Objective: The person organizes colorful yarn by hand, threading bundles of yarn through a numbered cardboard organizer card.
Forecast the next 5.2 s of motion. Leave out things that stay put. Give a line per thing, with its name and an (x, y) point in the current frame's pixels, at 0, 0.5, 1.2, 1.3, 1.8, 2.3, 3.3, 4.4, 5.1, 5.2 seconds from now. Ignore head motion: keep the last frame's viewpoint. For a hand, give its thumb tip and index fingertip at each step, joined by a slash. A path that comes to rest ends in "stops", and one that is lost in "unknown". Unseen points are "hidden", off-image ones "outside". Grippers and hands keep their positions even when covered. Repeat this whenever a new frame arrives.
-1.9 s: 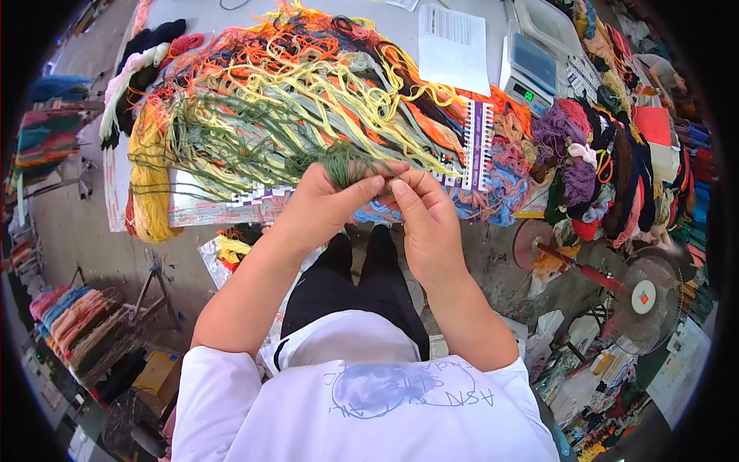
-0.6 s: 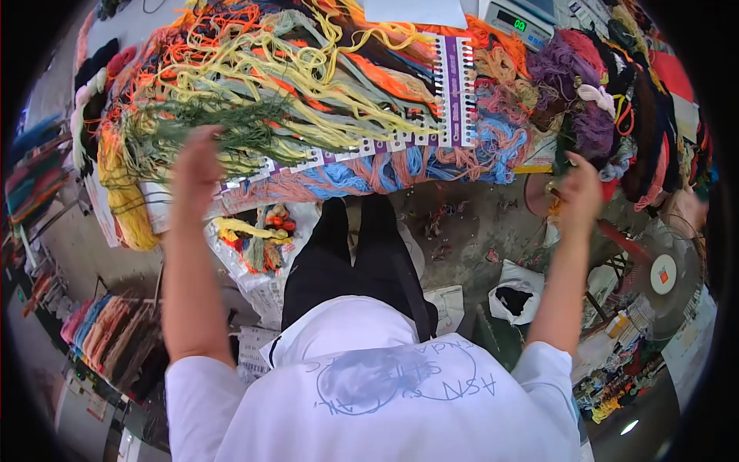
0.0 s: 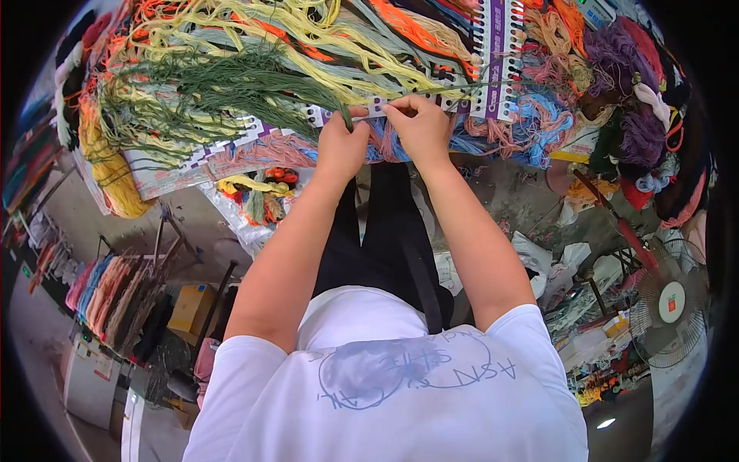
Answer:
dark green yarn bundle: (260, 79) (271, 86) (260, 89) (255, 89) (252, 78) (167, 111) (153, 207) (170, 93) (277, 81) (278, 81)
left hand: (364, 125)/(362, 117) (370, 113)/(369, 111) (287, 111)/(296, 107) (267, 118)/(276, 113) (292, 103)/(284, 106) (179, 132)/(208, 112) (172, 241)/(223, 206) (82, 114)/(93, 100) (399, 108)/(396, 109) (400, 110)/(396, 110)
right hand: (387, 108)/(394, 108) (388, 110)/(392, 110) (395, 119)/(394, 109) (400, 113)/(399, 104) (400, 108)/(401, 98) (353, 126)/(358, 118) (214, 257)/(204, 241) (647, 255)/(646, 244) (421, 106)/(424, 109) (422, 107)/(426, 108)

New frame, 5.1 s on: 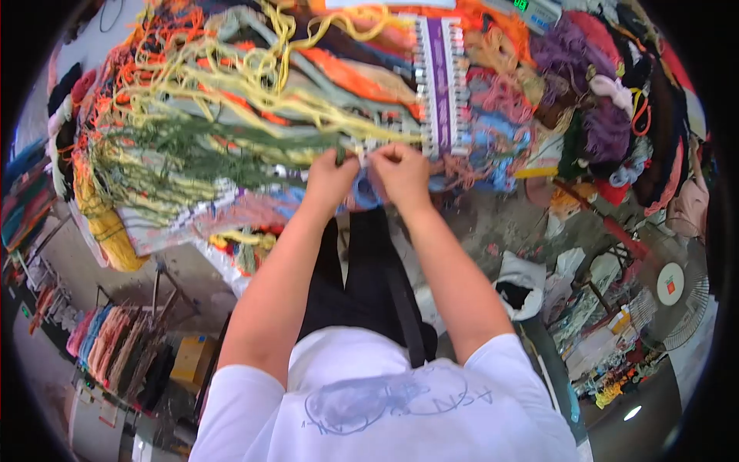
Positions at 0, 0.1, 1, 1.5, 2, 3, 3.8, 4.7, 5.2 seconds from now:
dark green yarn bundle: (242, 148) (244, 147) (244, 143) (211, 143) (102, 236) (131, 370) (180, 165) (263, 121) (275, 136)
left hand: (354, 159)/(353, 160) (356, 161)/(354, 161) (315, 162)/(313, 151) (228, 161)/(220, 164) (122, 237)/(153, 204) (186, 440)/(287, 379) (90, 201)/(94, 193) (374, 146)/(358, 142) (379, 155)/(371, 151)
right hand: (374, 155)/(377, 157) (375, 155)/(379, 156) (392, 161)/(392, 156) (389, 149)/(388, 140) (267, 215)/(269, 199) (288, 422)/(261, 398) (623, 163)/(621, 169) (395, 149)/(397, 147) (391, 149)/(395, 149)

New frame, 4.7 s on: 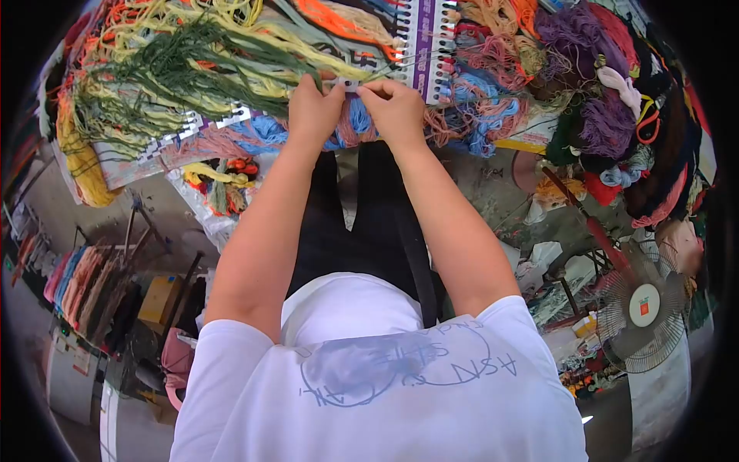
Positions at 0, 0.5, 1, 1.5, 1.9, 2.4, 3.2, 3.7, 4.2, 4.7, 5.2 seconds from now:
dark green yarn bundle: (231, 53) (242, 69) (231, 69) (238, 63) (215, 67) (107, 109) (84, 209) (82, 229) (63, 238) (69, 226) (70, 230)
left hand: (342, 86)/(327, 81) (346, 96)/(341, 92) (316, 85)/(315, 88) (327, 92)/(324, 83) (229, 89)/(224, 88) (118, 121)/(152, 98) (92, 246)/(167, 189) (73, 239)/(137, 206) (107, 320)/(106, 223) (111, 312)/(120, 192) (126, 332)/(129, 179)
right hand: (362, 90)/(366, 90) (359, 90)/(365, 91) (367, 103)/(364, 88) (380, 92)/(380, 84) (377, 83)/(378, 74) (339, 89)/(348, 75) (152, 273)/(157, 258) (142, 285)/(150, 280) (138, 301)/(139, 287) (160, 288)/(160, 276) (166, 305)/(168, 293)

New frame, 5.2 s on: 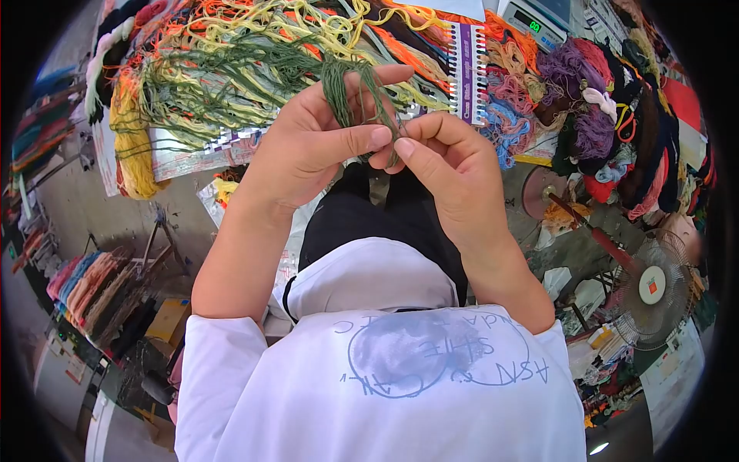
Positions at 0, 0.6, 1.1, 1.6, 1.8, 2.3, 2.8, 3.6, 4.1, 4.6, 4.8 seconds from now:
dark green yarn bundle: (329, 79) (286, 77) (244, 69) (346, 80) (348, 84) (347, 81) (371, 79) (331, 53) (381, 92) (338, 100) (335, 103)
left hand: (393, 137)/(402, 76) (241, 91)/(241, 103) (140, 70)/(141, 74) (423, 116)/(421, 113) (431, 114)/(428, 115) (414, 107)/(408, 108) (426, 106)/(425, 103) (328, 58)/(345, 57) (397, 99)/(438, 107) (381, 138)/(401, 109) (379, 149)/(400, 109)
right hand: (403, 145)/(400, 143) (539, 161)/(531, 161) (631, 223)/(630, 215) (441, 114)/(442, 115) (440, 115)/(442, 116) (445, 125)/(445, 114) (454, 116)/(455, 111) (447, 108)/(449, 105) (419, 137)/(411, 136) (400, 157)/(393, 153) (398, 165)/(392, 157)

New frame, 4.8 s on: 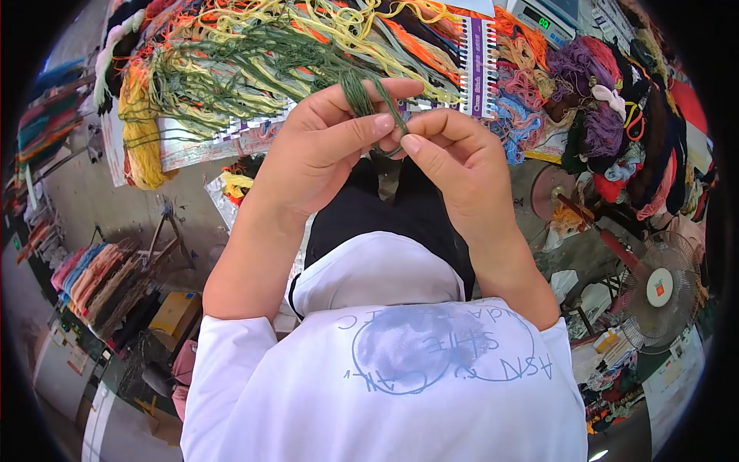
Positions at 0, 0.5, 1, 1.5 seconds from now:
dark green yarn bundle: (344, 79) (350, 72) (367, 65) (369, 60)
left hand: (389, 122)/(410, 86) (396, 116)/(415, 79) (423, 116)/(422, 60) (417, 109)/(428, 61)
right hand: (408, 142)/(402, 135) (420, 135)/(409, 132) (427, 135)/(424, 125) (449, 127)/(440, 120)

